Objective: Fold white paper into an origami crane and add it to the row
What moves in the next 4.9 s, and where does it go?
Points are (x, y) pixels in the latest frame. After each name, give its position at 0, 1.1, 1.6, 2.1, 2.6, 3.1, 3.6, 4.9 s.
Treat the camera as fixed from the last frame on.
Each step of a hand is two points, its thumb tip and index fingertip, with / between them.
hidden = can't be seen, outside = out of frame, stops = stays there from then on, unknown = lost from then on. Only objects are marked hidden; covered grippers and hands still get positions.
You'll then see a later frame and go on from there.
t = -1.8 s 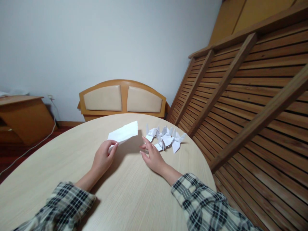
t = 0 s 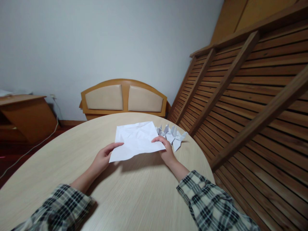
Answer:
white sheet of paper: (137, 141) (132, 135) (132, 133) (127, 139) (128, 141) (131, 151) (133, 155) (142, 167)
left hand: (120, 151)/(123, 145) (115, 142)/(115, 145) (117, 142)/(116, 142) (122, 144)/(125, 144) (123, 145)/(125, 147) (125, 151)/(126, 149) (130, 151)/(130, 151) (138, 152)/(139, 160)
right hand: (155, 144)/(152, 143) (151, 141)/(152, 144) (150, 141)/(152, 144) (146, 146)/(147, 148) (146, 145)/(146, 147) (144, 150)/(143, 146) (141, 157)/(140, 155) (141, 158)/(140, 156)

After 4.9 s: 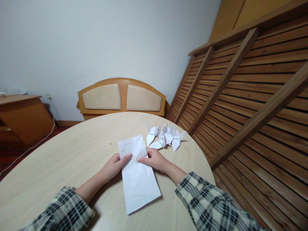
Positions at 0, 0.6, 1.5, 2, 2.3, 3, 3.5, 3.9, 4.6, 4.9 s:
white sheet of paper: (137, 171) (135, 181) (139, 183) (138, 185) (141, 185) (140, 182) (138, 166) (137, 160) (137, 148) (136, 146)
left hand: (134, 154)/(135, 162) (136, 159)/(135, 167) (134, 157)/(135, 166) (133, 152)/(134, 163) (131, 151)/(135, 161) (135, 158)/(133, 168) (134, 157)/(128, 167) (131, 153)/(130, 161) (133, 155)/(133, 162) (132, 154)/(133, 159)
right hand: (137, 160)/(137, 158) (137, 160)/(134, 156) (139, 151)/(139, 158) (142, 148)/(142, 158) (142, 147)/(143, 157) (147, 142)/(149, 152) (148, 141)/(147, 150) (139, 151)/(140, 156) (139, 152)/(137, 154) (139, 153)/(138, 156)

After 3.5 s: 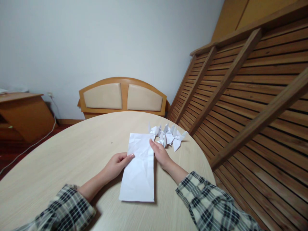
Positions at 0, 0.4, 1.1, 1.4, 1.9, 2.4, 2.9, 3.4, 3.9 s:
white sheet of paper: (140, 166) (138, 159) (138, 147) (137, 145) (140, 140) (136, 137) (137, 134) (135, 134) (124, 145)
left hand: (136, 156)/(129, 166) (133, 152)/(131, 160) (134, 155)/(134, 161) (133, 153)/(134, 158) (134, 155)/(132, 163) (132, 152)/(129, 161) (133, 154)/(133, 157) (132, 153)/(132, 159) (126, 145)/(129, 146)
right hand: (150, 140)/(148, 150) (140, 151)/(142, 156) (141, 151)/(139, 154) (140, 153)/(139, 156) (142, 148)/(140, 150) (139, 154)/(140, 154) (140, 150)/(143, 153) (140, 152)/(143, 154) (137, 159)/(136, 148)

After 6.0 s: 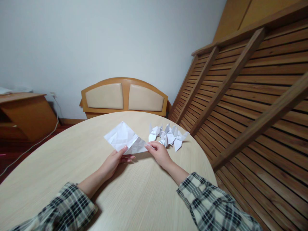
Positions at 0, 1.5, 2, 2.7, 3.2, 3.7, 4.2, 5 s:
white sheet of paper: (125, 139) (126, 142) (130, 144) (130, 143) (128, 143) (128, 141) (137, 144) (133, 145)
left hand: (130, 147)/(132, 150) (134, 151)/(130, 165) (135, 156)/(128, 171) (135, 155)/(130, 170) (136, 155)/(130, 170) (134, 153)/(128, 167) (135, 156)/(132, 144) (127, 155)/(134, 143)
right hand: (145, 145)/(146, 150) (144, 145)/(140, 148) (137, 154)/(138, 163) (139, 148)/(143, 158) (149, 139)/(148, 154) (154, 137)/(153, 150) (149, 140)/(149, 152) (148, 142)/(146, 155)

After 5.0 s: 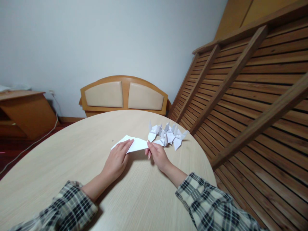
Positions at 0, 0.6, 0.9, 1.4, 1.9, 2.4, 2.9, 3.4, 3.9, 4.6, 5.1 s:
white sheet of paper: (132, 144) (126, 141) (129, 143) (129, 145) (130, 145) (130, 143) (131, 143) (130, 143) (128, 142) (132, 144) (132, 144)
left hand: (126, 153)/(134, 141) (119, 141)/(122, 141) (124, 142)/(126, 141) (128, 145)/(128, 144) (130, 147)/(131, 146) (132, 150)/(130, 154) (129, 146)/(129, 150) (132, 151)/(132, 149) (132, 153)/(131, 154) (134, 154)/(135, 158) (135, 157)/(134, 159)
right hand: (147, 141)/(146, 154) (145, 146)/(145, 139) (145, 154)/(142, 135) (145, 155)/(136, 149) (145, 153)/(139, 151) (146, 149)/(142, 148) (146, 151)/(141, 150) (145, 151)/(142, 150) (144, 149)/(142, 148) (145, 144)/(148, 147) (146, 143)/(149, 144)

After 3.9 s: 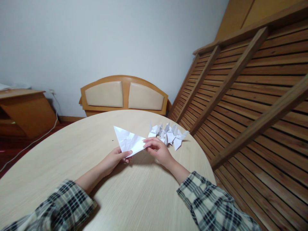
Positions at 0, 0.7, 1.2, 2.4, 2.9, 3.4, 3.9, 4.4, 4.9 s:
white sheet of paper: (129, 142) (133, 143) (133, 144) (139, 148) (140, 147) (134, 138) (140, 144) (138, 141) (137, 139)
left hand: (133, 152)/(132, 154) (135, 153)/(136, 157) (137, 156)/(135, 158) (136, 155)/(135, 165) (138, 155)/(135, 165) (131, 147)/(131, 154) (138, 156)/(134, 165) (138, 155)/(135, 163) (135, 152)/(131, 161)
right hand: (145, 148)/(143, 148) (146, 144)/(149, 147) (147, 143)/(150, 144) (141, 152)/(143, 150) (145, 143)/(148, 149) (148, 142)/(144, 147) (137, 156)/(138, 164) (142, 148)/(141, 158) (149, 139)/(152, 150)

